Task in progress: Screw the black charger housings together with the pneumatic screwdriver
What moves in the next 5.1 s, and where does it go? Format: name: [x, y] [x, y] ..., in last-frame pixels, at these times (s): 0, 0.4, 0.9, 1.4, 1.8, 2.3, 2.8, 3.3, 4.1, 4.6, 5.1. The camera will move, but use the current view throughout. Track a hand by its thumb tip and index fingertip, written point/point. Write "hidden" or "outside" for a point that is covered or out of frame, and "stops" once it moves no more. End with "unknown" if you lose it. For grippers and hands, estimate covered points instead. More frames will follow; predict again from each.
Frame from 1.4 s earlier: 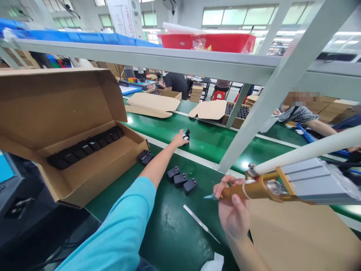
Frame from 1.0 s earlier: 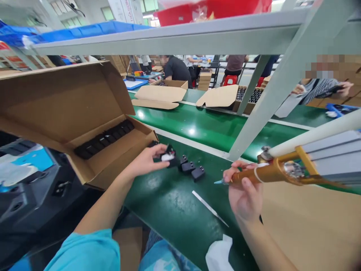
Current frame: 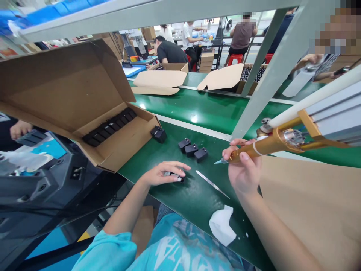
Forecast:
gold and silver pneumatic tool with teal tip: [288, 139] [288, 139] [287, 138] [287, 139] [278, 158] [279, 158] [281, 159] [280, 159] [280, 155] [282, 151] [280, 150]
black charger housing: [177, 177] [177, 172] [177, 167] [173, 175] [187, 176] [190, 176] [191, 175] [196, 174] [197, 172] [184, 170] [187, 167]
left hand: [177, 180]/[185, 177] [186, 177]/[200, 168] [185, 162]/[182, 161] [181, 187]/[178, 159] [193, 182]/[189, 171] [197, 180]/[193, 170] [198, 181]/[194, 170] [203, 179]/[198, 170] [203, 179]/[199, 170] [193, 175]/[194, 163] [189, 173]/[194, 160]
right hand: [240, 152]/[245, 144] [240, 152]/[245, 144] [239, 152]/[245, 144] [238, 153]/[245, 144] [227, 171]/[226, 154] [228, 172]/[226, 156] [229, 172]/[227, 155] [230, 173]/[227, 155] [227, 170]/[234, 146] [228, 165]/[235, 151] [229, 163]/[237, 148]

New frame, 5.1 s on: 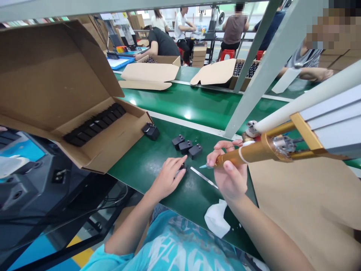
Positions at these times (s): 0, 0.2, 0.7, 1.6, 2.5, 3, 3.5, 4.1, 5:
black charger housing: [182, 166] [181, 170] [182, 170] [184, 171] [186, 172] [185, 174] [163, 171] [151, 175] [152, 133]
left hand: [184, 171]/[189, 157] [185, 171]/[188, 162] [185, 170]/[187, 168] [186, 171]/[190, 166] [186, 176]/[187, 169] [184, 173]/[185, 162] [165, 157]/[177, 153] [161, 167]/[170, 154] [161, 134]/[153, 120]
right hand: [225, 161]/[233, 145] [225, 161]/[231, 145] [224, 159]/[230, 144] [226, 157]/[232, 142] [226, 155]/[233, 142] [227, 155]/[235, 141] [229, 154]/[240, 139] [230, 154]/[239, 144] [231, 153]/[237, 145]

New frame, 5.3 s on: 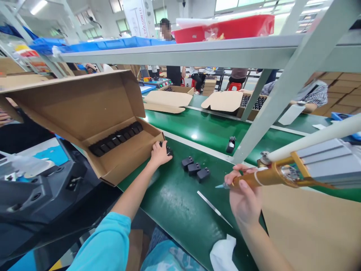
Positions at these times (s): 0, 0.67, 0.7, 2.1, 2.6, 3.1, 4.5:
gold and silver pneumatic tool with teal tip: [284, 172] [279, 170] [278, 170] [280, 169] [272, 177] [272, 180] [276, 186]
black charger housing: [164, 145] [192, 127] [192, 127] [178, 126] stops
black charger housing: [169, 151] [194, 131] [195, 131] [182, 129] stops
black charger housing: [231, 145] [231, 145] [231, 145] [187, 198] [191, 196] [196, 194] [203, 196]
left hand: [172, 156]/[166, 141] [196, 133]/[188, 121] [196, 133]/[188, 121] [184, 209]/[193, 187] [190, 204]/[188, 193] [194, 201]/[191, 188] [209, 205]/[205, 191]
right hand: [241, 179]/[246, 172] [244, 175]/[247, 169] [244, 175]/[247, 169] [235, 175]/[244, 161] [225, 185]/[227, 171] [225, 187]/[227, 175] [226, 196]/[226, 176]

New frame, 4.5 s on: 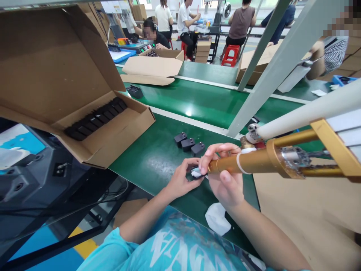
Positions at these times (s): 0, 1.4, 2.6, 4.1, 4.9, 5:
gold and silver pneumatic tool with teal tip: [283, 159] [281, 150] [283, 149] [291, 140] stops
black charger housing: [196, 172] [169, 168] [169, 168] [174, 169] stops
left hand: [203, 178]/[199, 166] [173, 174]/[169, 162] [175, 175]/[171, 159] [208, 137]/[213, 129] [179, 167]/[181, 154] [179, 165]/[183, 157]
right hand: [222, 173]/[222, 151] [233, 162]/[234, 142] [233, 162]/[232, 143] [242, 152]/[243, 134] stops

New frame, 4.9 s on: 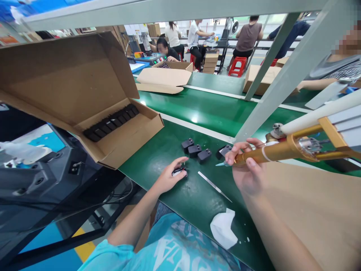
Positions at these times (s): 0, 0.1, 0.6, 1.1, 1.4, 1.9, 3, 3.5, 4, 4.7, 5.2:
gold and silver pneumatic tool with teal tip: [300, 147] [299, 147] [299, 147] [299, 148] [301, 147] [299, 148] [301, 145] [290, 145] [275, 143] [295, 143] [287, 147]
black charger housing: [180, 171] [181, 171] [181, 171] [181, 174] [181, 172] [173, 171] [168, 128] stops
black charger housing: hidden hidden hidden hidden hidden hidden [261, 134] [260, 126] [258, 118] [180, 180] [167, 194]
left hand: [185, 172]/[187, 160] [185, 170]/[189, 163] [184, 173]/[188, 164] [186, 174]/[191, 172] [184, 171]/[183, 164] [171, 159]/[177, 160] [172, 131]/[170, 126] [228, 128]/[238, 114] [254, 113]/[246, 112] [177, 175]/[193, 177] [198, 190]/[187, 160]

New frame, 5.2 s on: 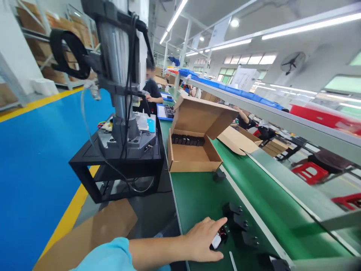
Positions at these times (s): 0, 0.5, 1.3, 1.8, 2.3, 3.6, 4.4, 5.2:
black charger housing: [218, 239] [227, 239] [222, 234] hidden hidden [248, 258] outside [237, 242]
left hand: [221, 268]/[227, 220] [226, 259]/[233, 229] [213, 247]/[217, 232] unknown

